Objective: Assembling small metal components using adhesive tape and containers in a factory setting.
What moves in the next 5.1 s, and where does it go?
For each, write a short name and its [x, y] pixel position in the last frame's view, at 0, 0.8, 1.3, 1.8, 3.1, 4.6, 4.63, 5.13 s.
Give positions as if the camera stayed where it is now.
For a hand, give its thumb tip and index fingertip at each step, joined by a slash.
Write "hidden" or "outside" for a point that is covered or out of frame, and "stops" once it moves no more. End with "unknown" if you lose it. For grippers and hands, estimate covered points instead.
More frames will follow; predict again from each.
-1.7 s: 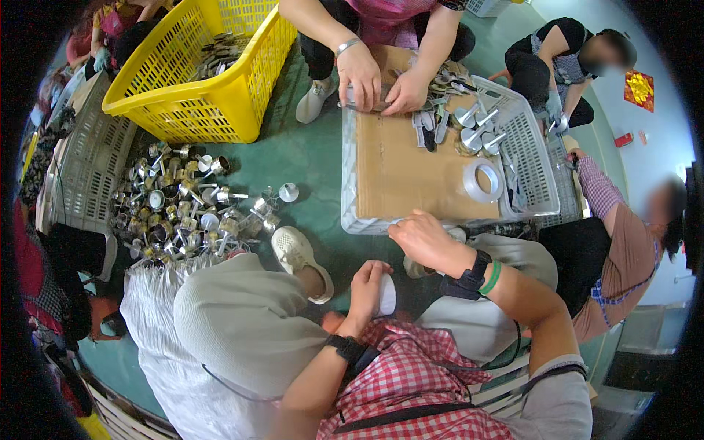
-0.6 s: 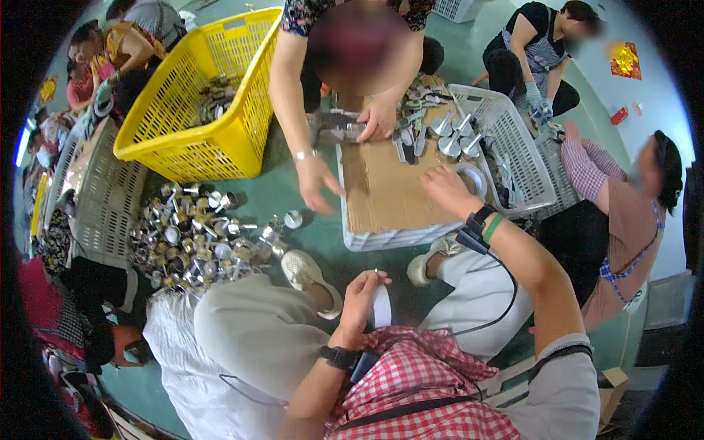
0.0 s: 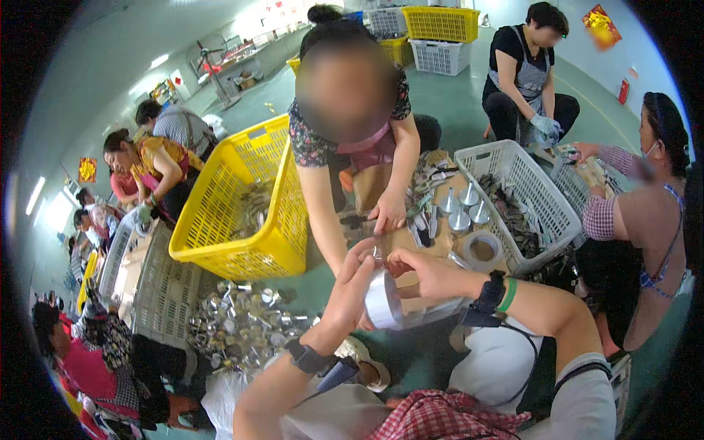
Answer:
roll of clear adhesive tape: [384, 299] [418, 268] [434, 263] stops
left hand: [371, 260]/[375, 244] [385, 239]/[373, 212] [371, 234]/[369, 211] [373, 230]/[368, 209] [369, 232]/[369, 222] stops
right hand: [397, 299]/[393, 272] [407, 243]/[396, 243] [415, 262]/[405, 259] [423, 260]/[410, 254] [420, 252]/[404, 254] [423, 243]/[405, 248] [423, 243]/[405, 248] [420, 249]/[404, 250]

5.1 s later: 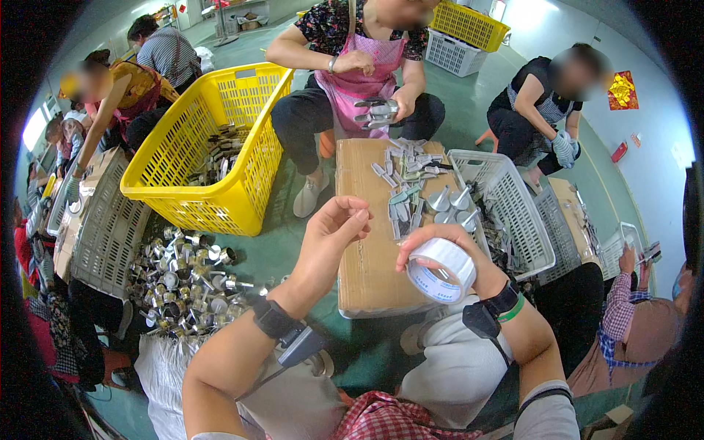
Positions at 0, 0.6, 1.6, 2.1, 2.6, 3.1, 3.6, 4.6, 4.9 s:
roll of clear adhesive tape: [441, 271] [449, 255] [440, 251] [454, 242] [454, 232] [450, 234] [452, 231] [441, 218] [416, 207]
left hand: [363, 213]/[365, 207] [364, 216]/[368, 225] [345, 219]/[348, 214] [347, 210]/[354, 206] [392, 256]/[398, 231] [384, 257]/[387, 243] [376, 248]/[378, 244] [357, 225]/[358, 214] [351, 219]/[351, 208]
right hand: [427, 255]/[405, 250] [435, 239]/[420, 222] [420, 237]/[402, 227] [433, 223]/[413, 225] [433, 214]/[414, 216] [433, 214]/[413, 215] [435, 213]/[414, 212] [423, 202]/[408, 202] [404, 193]/[395, 190]

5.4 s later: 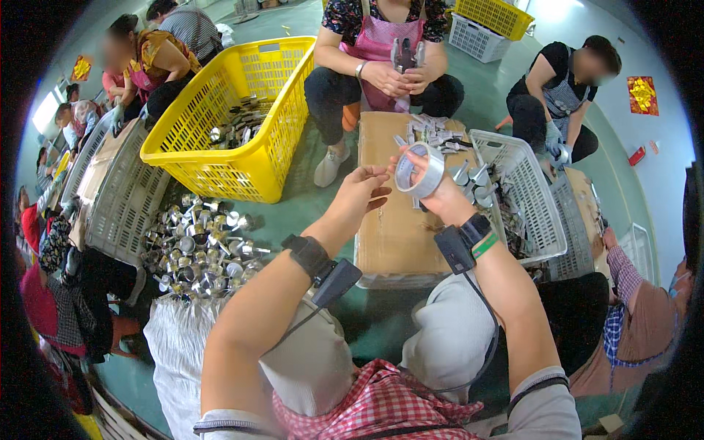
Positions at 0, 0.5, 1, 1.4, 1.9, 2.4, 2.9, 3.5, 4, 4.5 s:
roll of clear adhesive tape: [419, 170] [423, 170] [421, 169] [422, 170] [422, 170] [422, 170] [419, 169] [413, 170] [407, 154] [393, 158]
right hand: [411, 153]/[405, 149] [414, 153]/[406, 149] [412, 153]/[404, 149] [413, 152]/[406, 151] [413, 153]/[403, 149] [413, 152]/[405, 151] [411, 150]/[404, 150] [408, 153]/[402, 155] [419, 140]/[412, 142] [395, 144]/[391, 146]

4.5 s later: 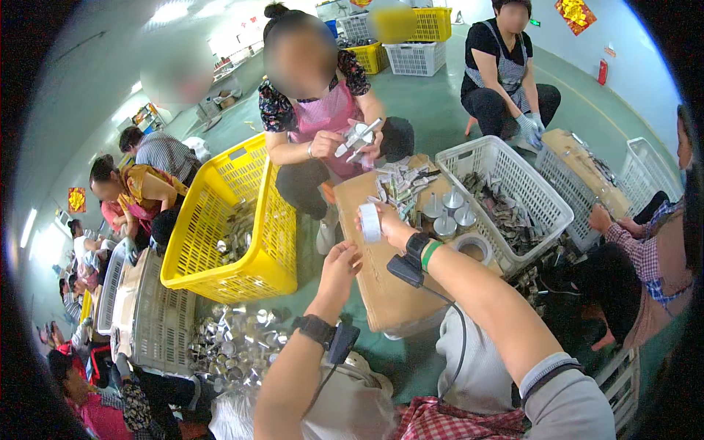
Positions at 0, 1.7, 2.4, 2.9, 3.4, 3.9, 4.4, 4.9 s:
roll of clear adhesive tape: [370, 222] [354, 228] [354, 229] [351, 230] [355, 234] [366, 223] [369, 218] [370, 219]
left hand: [354, 247]/[356, 243] [344, 229]/[349, 227] [342, 230]/[347, 228] [340, 230]/[345, 229] [346, 232]/[351, 232] [339, 231]/[345, 228] [340, 230]/[347, 227] [346, 228]/[352, 222]
right hand: [367, 210]/[363, 213] [359, 217]/[351, 209] [363, 213]/[354, 207] [363, 220]/[353, 209] [356, 220]/[354, 220] [366, 213]/[361, 212] [371, 212]/[366, 211] [371, 208]/[365, 209]

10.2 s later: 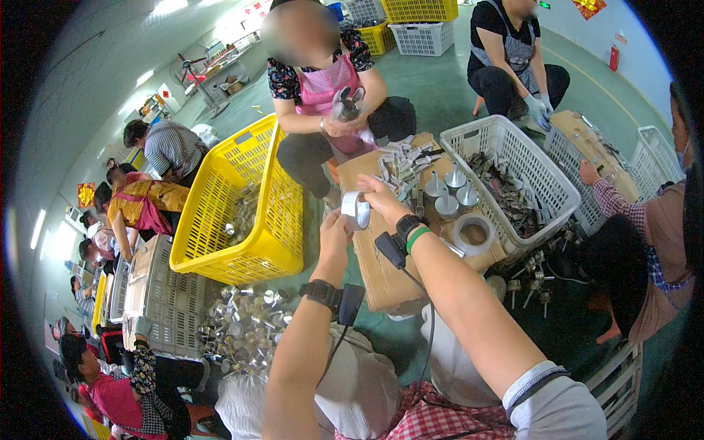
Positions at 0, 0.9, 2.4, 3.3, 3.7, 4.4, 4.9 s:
roll of clear adhesive tape: [355, 210] [357, 209] [348, 214] [345, 216] [348, 222] [379, 291] [391, 310]
left hand: [343, 216]/[348, 208] [343, 216]/[348, 209] [337, 220]/[342, 212] [343, 220]/[347, 219] [354, 246]/[355, 236] [379, 323]/[376, 310] [393, 322]/[395, 322]
right hand: [363, 196]/[358, 177] [361, 199]/[355, 180] [353, 198]/[344, 184] [348, 212]/[331, 198] [348, 219]/[335, 200] [393, 310]/[393, 303] [405, 314]/[403, 323]

